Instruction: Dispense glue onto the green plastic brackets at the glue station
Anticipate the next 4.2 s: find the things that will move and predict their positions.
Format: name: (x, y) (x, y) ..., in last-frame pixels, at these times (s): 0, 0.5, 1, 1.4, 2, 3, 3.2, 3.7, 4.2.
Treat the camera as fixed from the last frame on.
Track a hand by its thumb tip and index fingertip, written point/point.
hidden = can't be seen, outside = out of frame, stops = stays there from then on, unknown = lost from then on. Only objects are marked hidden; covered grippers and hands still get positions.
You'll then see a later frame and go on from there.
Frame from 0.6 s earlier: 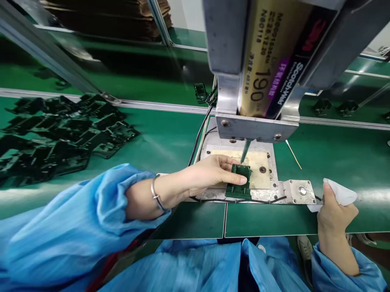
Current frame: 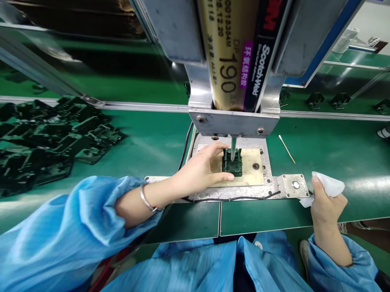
white wiping cloth: (327, 187) (309, 180) (312, 179) stops
left hand: (238, 177)/(228, 148) (155, 183)/(157, 172) (158, 180)/(160, 174) (159, 179)/(160, 174) stops
right hand: (313, 177)/(315, 179) (292, 178)/(300, 170) (296, 177)/(304, 173) (296, 176)/(304, 173) (296, 177)/(304, 172) stops

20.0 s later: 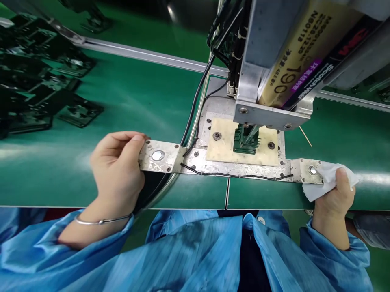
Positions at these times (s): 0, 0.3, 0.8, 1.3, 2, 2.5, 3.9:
green plastic bracket: (246, 139) (246, 139) (246, 139) (246, 139) (246, 139) (238, 154) (245, 217)
white wiping cloth: (327, 178) (328, 184) (332, 179) (331, 178) (332, 178) (334, 175) (288, 249)
left hand: (145, 138)/(141, 139) (142, 141)/(140, 139) (142, 141)/(140, 139) (144, 141)/(140, 138) (224, 150)/(216, 115) (250, 152)/(247, 139) (254, 264)/(246, 198)
right hand: (340, 168)/(337, 166) (346, 173)/(336, 174) (339, 168)/(339, 170) (337, 166)/(335, 168) (331, 167)/(332, 168) (337, 166)/(332, 171) (270, 248)/(285, 253)

